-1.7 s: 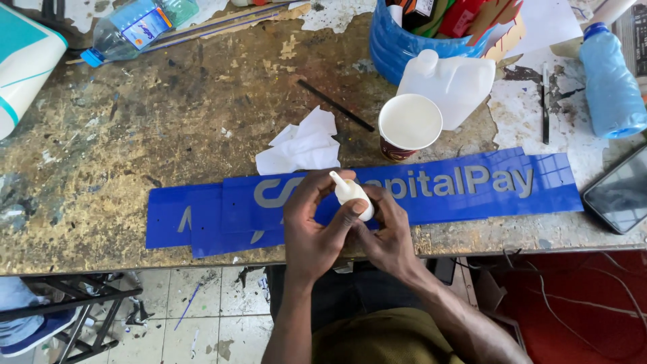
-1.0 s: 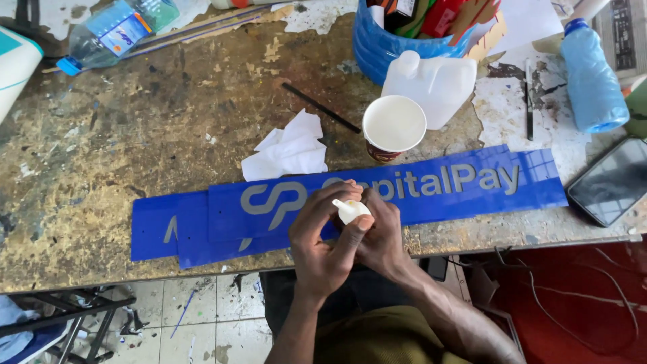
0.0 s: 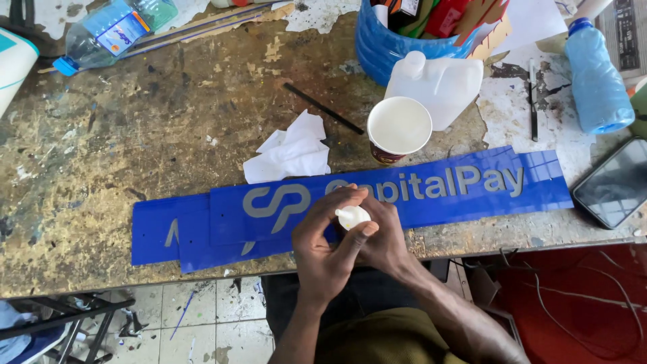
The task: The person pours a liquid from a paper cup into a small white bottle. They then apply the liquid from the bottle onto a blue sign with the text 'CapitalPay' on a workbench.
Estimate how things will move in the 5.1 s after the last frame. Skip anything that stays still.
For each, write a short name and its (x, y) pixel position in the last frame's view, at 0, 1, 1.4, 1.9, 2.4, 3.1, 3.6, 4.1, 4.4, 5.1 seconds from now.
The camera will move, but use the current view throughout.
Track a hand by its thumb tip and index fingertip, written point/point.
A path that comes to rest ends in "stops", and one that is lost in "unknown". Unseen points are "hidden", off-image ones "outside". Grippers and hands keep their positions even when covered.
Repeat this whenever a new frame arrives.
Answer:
small white squeeze bottle with nozzle: (353, 217) (348, 212) (340, 208) (344, 205) (336, 210) (332, 207) (321, 206) stops
left hand: (373, 223)/(363, 201) (296, 226)/(285, 189) (252, 227)/(241, 214) (242, 229)/(242, 222) stops
right hand: (342, 221)/(340, 202) (356, 226)/(339, 205) (335, 220)/(339, 192) (337, 216)/(338, 191) (329, 220)/(327, 195) (326, 216)/(330, 192) (314, 218)/(319, 197) stops

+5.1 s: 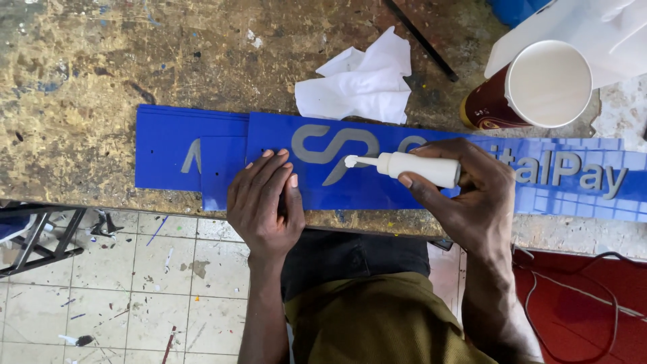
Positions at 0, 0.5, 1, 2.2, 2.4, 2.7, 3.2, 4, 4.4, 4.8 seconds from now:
small white squeeze bottle with nozzle: (417, 168) (410, 169) (414, 166) (398, 179) (394, 186) (401, 179) (397, 182) (390, 189) (385, 192) (382, 193)
right hand: (402, 176)/(416, 154) (395, 179)/(410, 155) (399, 175)/(415, 152) (382, 190)/(397, 165) (380, 196)/(395, 174) (384, 190)/(401, 166) (382, 193)/(396, 168) (374, 199)/(390, 176) (368, 203)/(382, 180) (366, 205)/(380, 181)

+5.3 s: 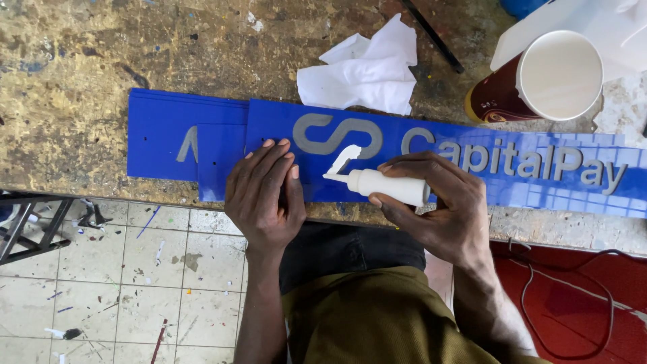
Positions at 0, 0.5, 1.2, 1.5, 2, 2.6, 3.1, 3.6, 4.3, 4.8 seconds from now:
small white squeeze bottle with nozzle: (386, 186) (394, 180) (404, 171) (409, 167) (403, 168) (421, 155) (444, 154) (428, 152) (434, 155) (447, 148)
right hand: (368, 199)/(385, 174) (376, 192)/(393, 168) (390, 187)/(405, 157) (394, 180)/(409, 151) (387, 182)/(401, 147) (405, 170)/(422, 127) (424, 166)/(447, 127) (409, 164)/(431, 127) (414, 164)/(438, 130) (426, 156)/(449, 130)

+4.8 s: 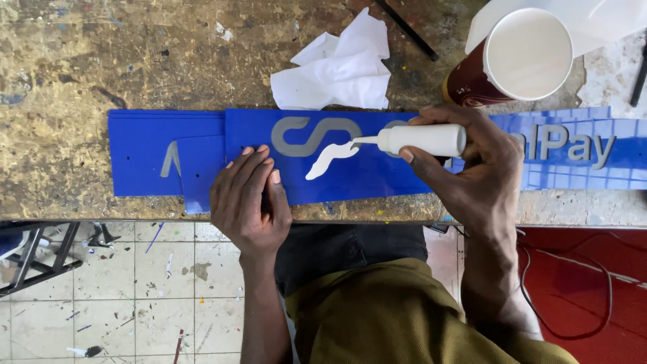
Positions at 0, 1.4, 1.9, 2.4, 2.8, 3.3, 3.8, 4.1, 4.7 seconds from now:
small white squeeze bottle with nozzle: (421, 140) (415, 148) (421, 147) (415, 149) (418, 137) (415, 143) (422, 136) (425, 142) (402, 123)
right hand: (401, 149)/(420, 121) (397, 160)/(412, 131) (401, 160)/(420, 128) (396, 161)/(414, 133) (398, 147)/(418, 118) (397, 153)/(415, 124) (403, 145)/(422, 118) (406, 151)/(424, 124) (384, 134)/(403, 103)

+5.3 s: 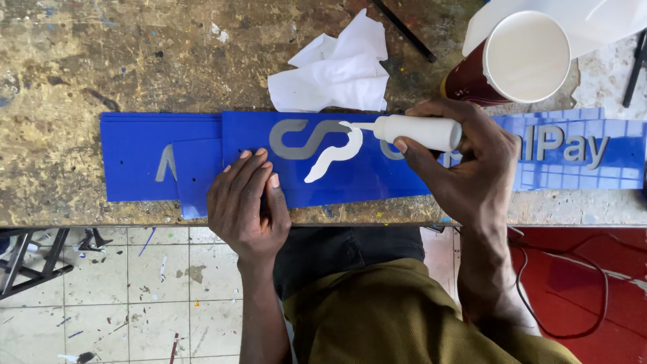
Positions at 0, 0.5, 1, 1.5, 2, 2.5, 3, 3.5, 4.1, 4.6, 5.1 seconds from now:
small white squeeze bottle with nozzle: (416, 131) (393, 124) (407, 129) (386, 124) (375, 130) (374, 130) (371, 128) (372, 125) (363, 132) (359, 137) (354, 147)
right hand: (395, 139)/(417, 113) (375, 133)/(392, 107) (390, 135)/(409, 111) (367, 131)/(385, 104) (355, 140)/(377, 111) (354, 141)/(375, 110) (353, 138)/(370, 103) (354, 139)/(379, 88) (346, 146)/(362, 103) (343, 151)/(358, 110) (337, 160)/(348, 123)

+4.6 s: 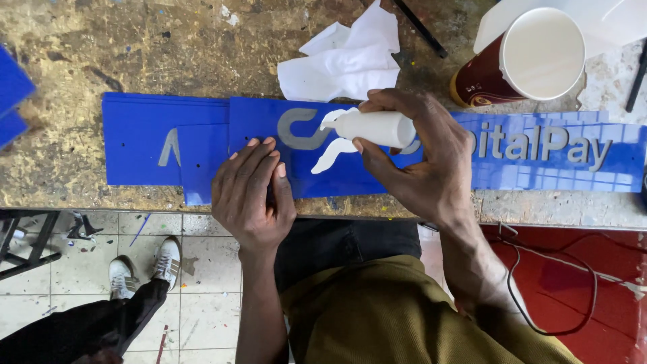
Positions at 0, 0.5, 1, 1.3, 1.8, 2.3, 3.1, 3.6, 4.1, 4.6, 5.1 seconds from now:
small white squeeze bottle with nozzle: (374, 127) (369, 137) (370, 133) (368, 139) (395, 124) (384, 132) (369, 143) (396, 117) (418, 119) (411, 118) (409, 118)
right hand: (356, 141)/(375, 99) (350, 150)/(365, 112) (351, 149)/(372, 102) (350, 152)/(365, 111) (376, 135)/(396, 99) (367, 144)/(387, 105) (352, 158)/(367, 115) (377, 129)/(397, 89) (400, 131)/(421, 91) (393, 130)/(413, 89) (389, 130)/(409, 89)

